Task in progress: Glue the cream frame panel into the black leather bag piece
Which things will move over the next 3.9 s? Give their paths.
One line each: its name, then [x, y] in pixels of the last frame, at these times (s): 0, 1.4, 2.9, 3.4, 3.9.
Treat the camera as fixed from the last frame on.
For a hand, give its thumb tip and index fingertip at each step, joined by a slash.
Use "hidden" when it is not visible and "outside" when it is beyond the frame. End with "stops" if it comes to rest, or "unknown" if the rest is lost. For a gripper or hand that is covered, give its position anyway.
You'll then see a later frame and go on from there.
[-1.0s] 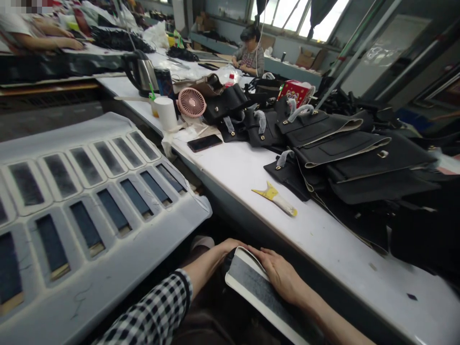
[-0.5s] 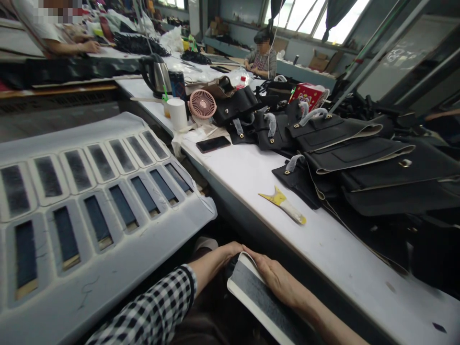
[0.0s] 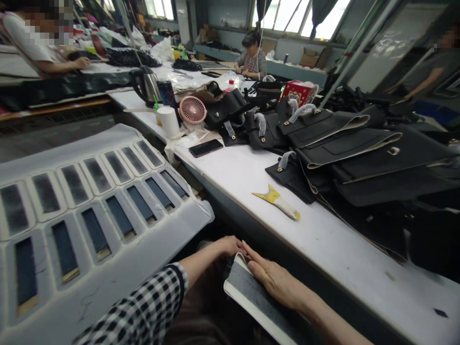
black leather bag with cream-framed panel: [257, 298] [282, 312] [283, 312] [275, 306] [285, 316]
left hand: [253, 249]/[247, 253] [262, 273]/[251, 267] outside outside outside
right hand: [251, 262]/[245, 244] [278, 281]/[269, 267] unknown

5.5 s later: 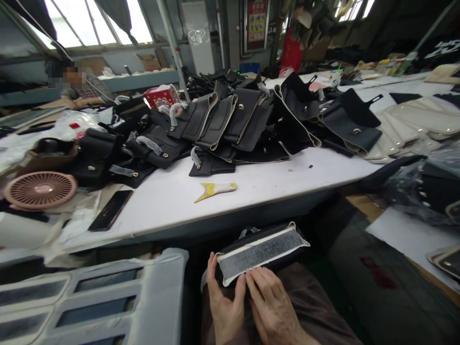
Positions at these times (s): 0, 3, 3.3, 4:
black leather bag with cream-framed panel: [260, 254] [267, 248] [266, 249] [270, 247]
yellow notched scraper tool: [216, 190] hidden hidden [323, 266]
left hand: [236, 274]/[214, 258] [322, 224]/[314, 247] [308, 248]/[315, 246] [312, 246]/[318, 240]

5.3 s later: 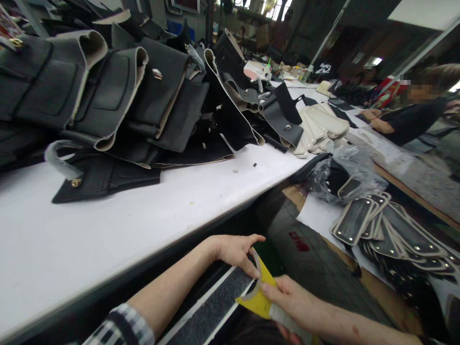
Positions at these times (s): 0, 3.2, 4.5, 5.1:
black leather bag with cream-framed panel: [211, 310] [219, 323] [222, 318] [219, 326]
yellow notched scraper tool: [267, 297] [257, 248] [257, 245] [258, 249]
left hand: [262, 291]/[265, 240] [248, 264]/[233, 283] [247, 267]/[247, 256] [246, 265]/[244, 268]
right hand: [258, 283]/[264, 310] [248, 247]/[252, 257] [236, 240]/[248, 232] [238, 240]/[247, 239]

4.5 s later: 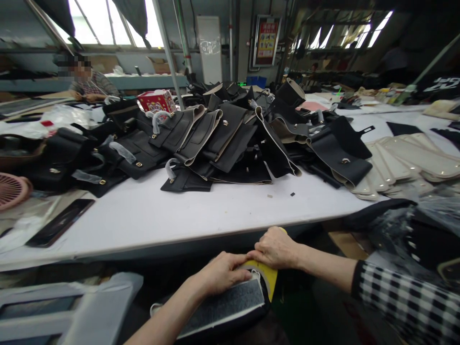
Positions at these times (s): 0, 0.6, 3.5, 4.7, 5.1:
yellow notched scraper tool: [269, 268] [270, 274] [229, 273] [153, 292] [155, 289]
left hand: [250, 277]/[255, 272] [250, 276]/[249, 280] unknown
right hand: [248, 252]/[264, 254] [251, 254]/[263, 261] [211, 268]/[227, 266] [113, 322]/[149, 293] [115, 317]/[149, 294]

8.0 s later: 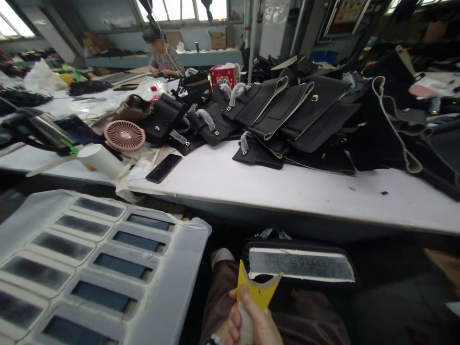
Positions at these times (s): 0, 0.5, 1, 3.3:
yellow notched scraper tool: [253, 302] [256, 297] [257, 295] [305, 298]
right hand: [247, 283]/[230, 295] [247, 283]/[233, 293] [251, 281]/[234, 297] [322, 294]/[304, 297]

